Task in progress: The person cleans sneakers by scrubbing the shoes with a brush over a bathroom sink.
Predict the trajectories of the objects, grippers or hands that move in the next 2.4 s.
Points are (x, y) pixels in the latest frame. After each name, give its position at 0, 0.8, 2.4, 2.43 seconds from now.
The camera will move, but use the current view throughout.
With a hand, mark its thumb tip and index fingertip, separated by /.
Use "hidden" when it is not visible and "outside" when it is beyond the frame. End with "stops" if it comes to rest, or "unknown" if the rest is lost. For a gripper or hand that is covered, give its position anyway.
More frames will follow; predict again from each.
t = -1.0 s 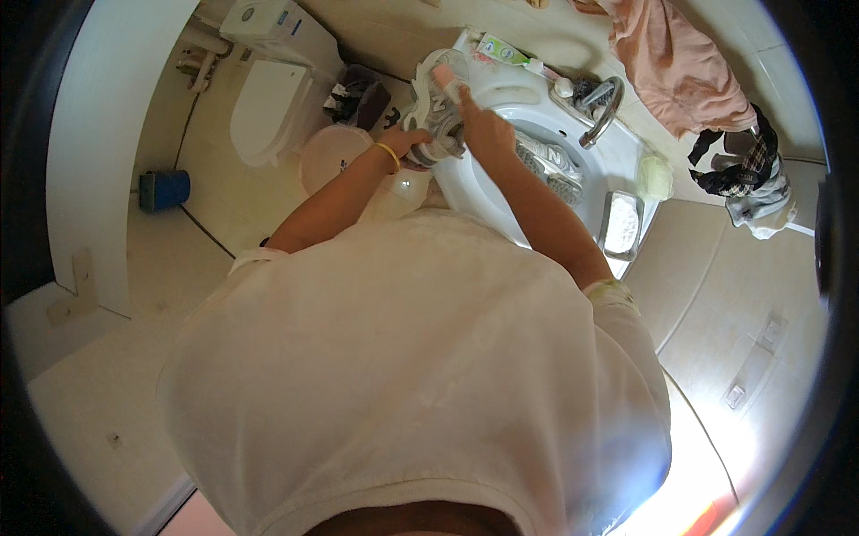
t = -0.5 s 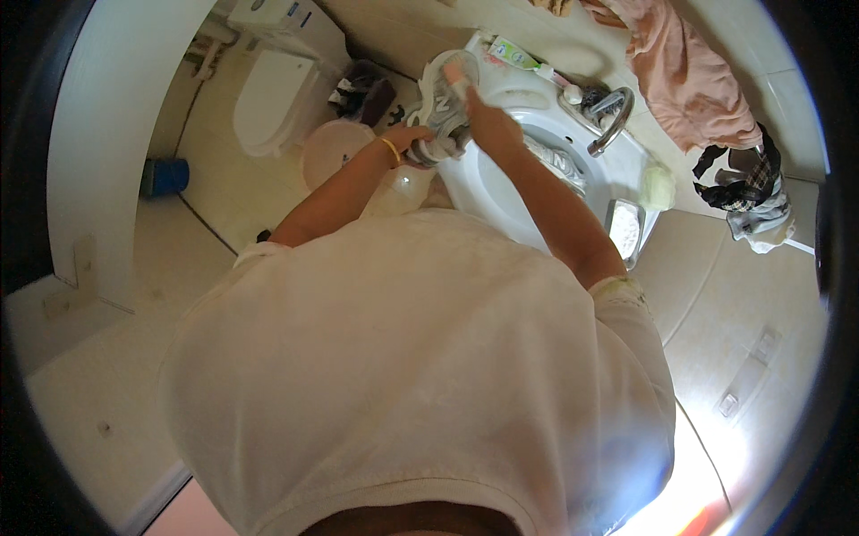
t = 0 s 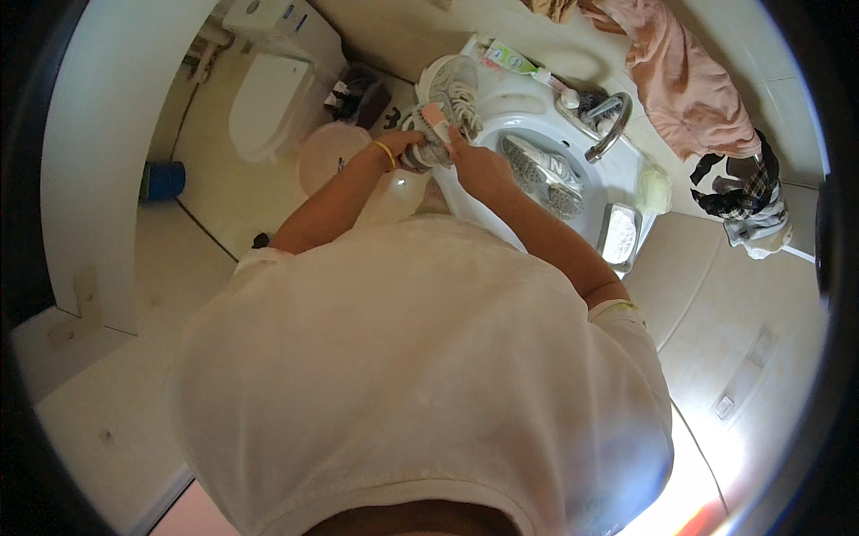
white and grey sneaker: (447, 105) (450, 111) (476, 91) (475, 93)
pink scrub brush: (438, 123) (493, 72) (508, 76) (503, 72)
left hand: (426, 137)/(426, 136) (427, 118)/(412, 98) (476, 90)/(473, 53) (477, 89)/(473, 51)
right hand: (459, 151)/(457, 128) (497, 107)/(503, 90) (503, 103)/(513, 86) (499, 104)/(509, 85)

